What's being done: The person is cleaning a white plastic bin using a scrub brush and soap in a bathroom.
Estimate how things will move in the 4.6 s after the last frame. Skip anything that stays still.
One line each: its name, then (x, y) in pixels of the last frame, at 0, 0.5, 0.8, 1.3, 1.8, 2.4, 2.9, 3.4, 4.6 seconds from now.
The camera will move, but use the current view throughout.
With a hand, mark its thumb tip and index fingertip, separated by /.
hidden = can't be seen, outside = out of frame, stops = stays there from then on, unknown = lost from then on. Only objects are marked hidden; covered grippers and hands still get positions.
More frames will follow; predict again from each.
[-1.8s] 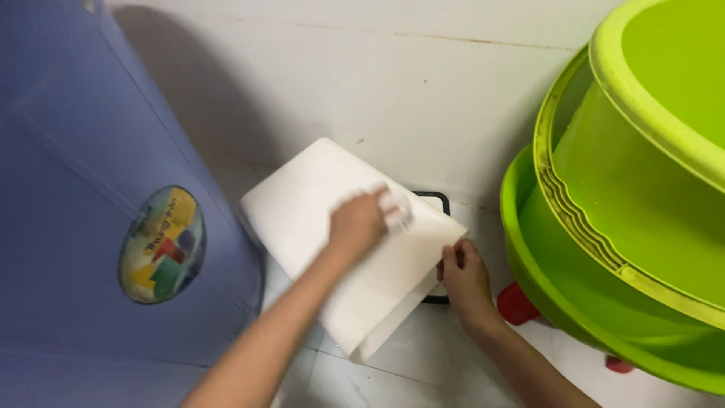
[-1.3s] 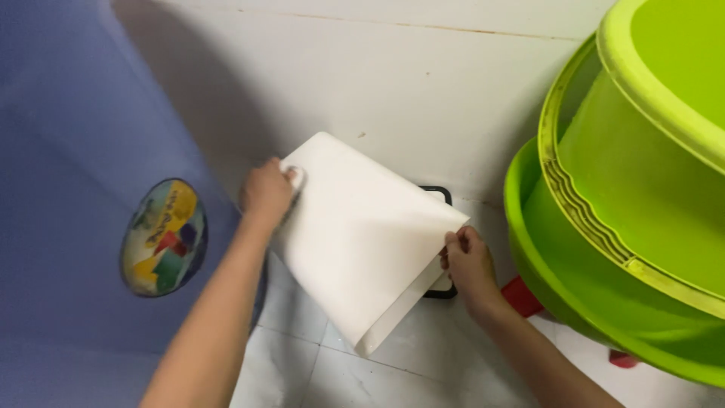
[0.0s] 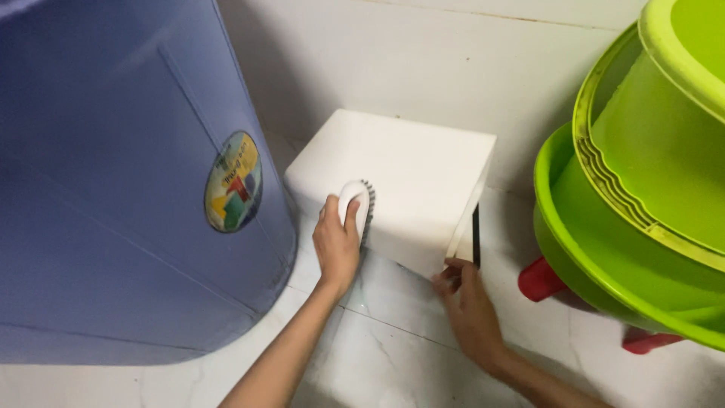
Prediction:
white plastic bin: (394, 187) (392, 179) (400, 173) (401, 166) (412, 166) (403, 165) (388, 163) (393, 164) (411, 142)
white scrub brush: (357, 210) (336, 217) (327, 199) (429, 169) (365, 145) (402, 119) (473, 158) (437, 149) (365, 184)
left hand: (355, 201)/(344, 209) (333, 212)/(327, 222) (331, 196)/(318, 204) (433, 158)/(407, 138) (372, 124)/(347, 115) (414, 102)/(392, 99) (481, 154)/(463, 134) (444, 149)/(426, 135) (357, 168)/(349, 173)
right hand: (437, 278)/(445, 268) (451, 231)/(458, 238) (480, 172)/(483, 183) (490, 166)/(493, 180) (493, 161)/(500, 177) (484, 172)/(486, 186) (493, 166)/(487, 179) (491, 164)/(487, 176) (476, 179)/(475, 185)

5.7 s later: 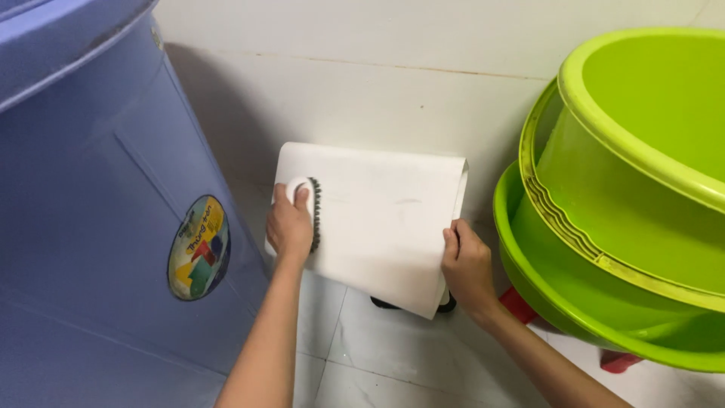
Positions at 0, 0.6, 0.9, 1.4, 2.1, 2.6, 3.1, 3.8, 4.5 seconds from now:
white plastic bin: (372, 223) (386, 228) (392, 227) (356, 164) (333, 234) (329, 242) (327, 245) (345, 228) (364, 232)
white scrub brush: (305, 211) (437, 264) (326, 253) (313, 275) (283, 343) (295, 344) (287, 351) (290, 339) (294, 340)
left hand: (311, 187)/(292, 184) (447, 261)/(433, 242) (338, 241)/(319, 229) (310, 245)/(303, 250) (292, 305)/(282, 294) (299, 311)/(288, 297) (295, 313)/(288, 307) (293, 304)/(293, 306) (298, 305)/(292, 304)
right hand: (447, 229)/(449, 232) (476, 243)/(465, 249) (432, 242)/(439, 239) (337, 210)/(327, 196) (366, 302)/(341, 289) (366, 307)/(341, 296) (364, 309)/(340, 298) (403, 221)/(407, 220) (431, 231)/(430, 233)

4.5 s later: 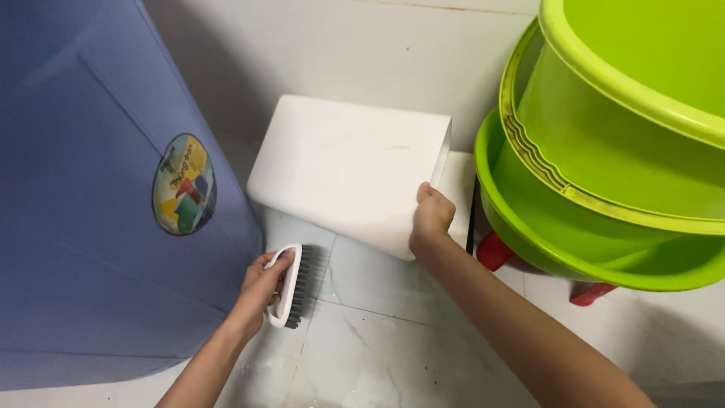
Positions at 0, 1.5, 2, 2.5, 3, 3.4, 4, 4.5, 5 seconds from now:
white plastic bin: (353, 172) (320, 133) (340, 201) (337, 197) (337, 197) (337, 197) (328, 197) (330, 197) (335, 198)
white scrub brush: (287, 286) (291, 262) (280, 271) (351, 303) (376, 276) hidden hidden hidden (400, 235)
left hand: (290, 252)/(284, 253) (296, 238)/(284, 230) (287, 250)/(271, 242) (364, 299)/(356, 283) (385, 293)/(366, 257) (336, 269)/(337, 247) (343, 271)/(331, 243) stops
right hand: (421, 181)/(419, 184) (428, 183)/(413, 178) (394, 217)/(384, 217) (433, 238)/(426, 239) (437, 257)/(438, 251) (374, 259)/(367, 248) (328, 257)/(329, 249) (346, 241)/(348, 233) (392, 229)/(388, 225)

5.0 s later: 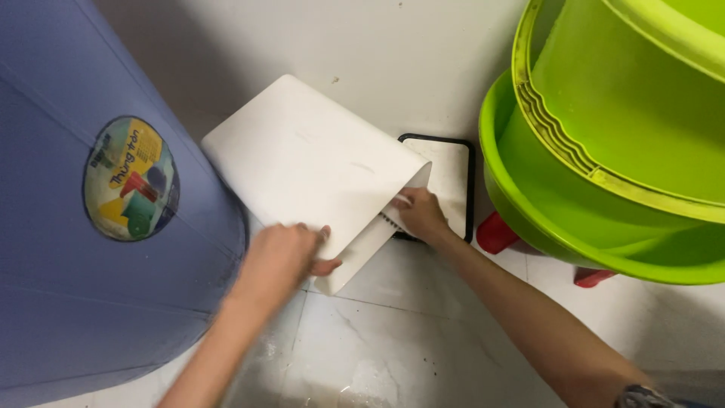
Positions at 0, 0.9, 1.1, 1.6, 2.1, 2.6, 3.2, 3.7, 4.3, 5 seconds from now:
white scrub brush: (397, 213) (340, 268) (361, 254) (362, 251) (398, 227) (398, 222) (408, 209) (409, 210) (378, 226) (357, 253)
left hand: (335, 263)/(321, 231) (287, 225)/(301, 168) (286, 227)/(300, 167) (286, 226)/(301, 168) (289, 226)/(303, 167) (290, 226)/(303, 167) stops
right hand: (388, 206)/(384, 202) (343, 267)/(332, 248) (360, 254)/(358, 237) (362, 251)/(362, 240) (398, 231)/(400, 217) (403, 220)/(403, 211) (410, 202)/(411, 212) (407, 197)/(408, 205) (376, 223)/(375, 219) (355, 250)/(360, 242)

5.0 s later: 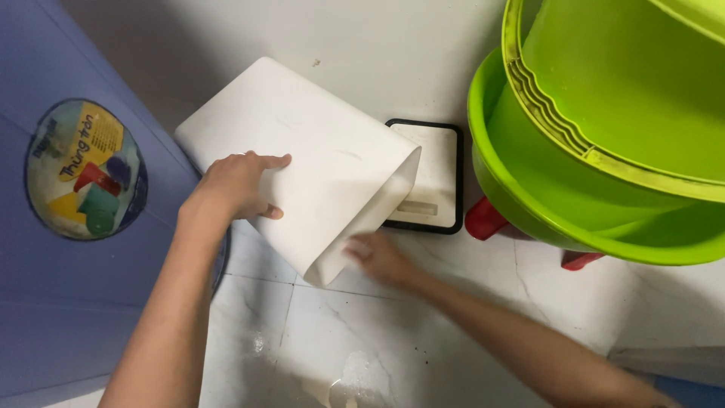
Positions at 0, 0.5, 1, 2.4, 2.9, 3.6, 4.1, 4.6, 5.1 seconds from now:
white scrub brush: (347, 253) (369, 249) (392, 232) (338, 258) (335, 266) hidden hidden hidden hidden
left hand: (275, 223)/(287, 160) (275, 223)/(288, 159) (278, 224)/(290, 161) (276, 226)/(288, 164) (279, 224)/(290, 164) (276, 227)/(285, 167) (278, 225)/(287, 164) (290, 223)/(293, 172) (315, 236)/(317, 190)
right hand: (345, 250)/(349, 241) (366, 236)/(372, 231) (387, 216)/(392, 214) (335, 247)/(335, 239) (326, 263)/(320, 257) (311, 260)/(310, 242) (338, 209)/(343, 195) (355, 199)/(361, 189) (323, 251)/(319, 245)

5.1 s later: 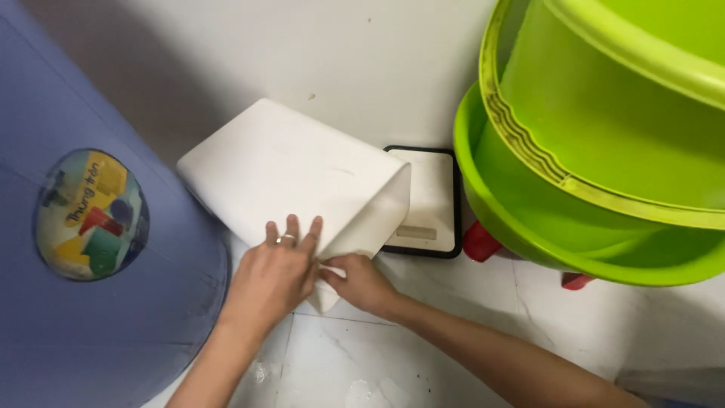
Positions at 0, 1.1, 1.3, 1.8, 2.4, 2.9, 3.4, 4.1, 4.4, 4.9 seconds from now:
white plastic bin: (300, 198) (292, 204) (289, 209) (289, 211) (289, 214) (297, 216) (290, 208) (293, 203) stops
white scrub brush: hidden (333, 223) (319, 228) (309, 229) (334, 211) (286, 241) (292, 201) (302, 213) hidden hidden
left hand: (315, 262)/(317, 216) (270, 250)/(285, 210) (259, 243)/(279, 208) (243, 229)/(262, 191) (245, 221)/(260, 187) (239, 231)/(266, 189) (234, 200)/(248, 164) (246, 209)/(268, 171) (250, 209)/(268, 173) (243, 216)/(267, 175)
right hand: (324, 276)/(320, 269) (297, 202)/(298, 176) (301, 184)/(300, 168) (278, 219)/(275, 183) (303, 173)/(304, 160) (234, 213)/(237, 206) (252, 176)/(255, 154) (269, 202)/(265, 177) (287, 147)/(282, 134) (311, 147)/(311, 136)

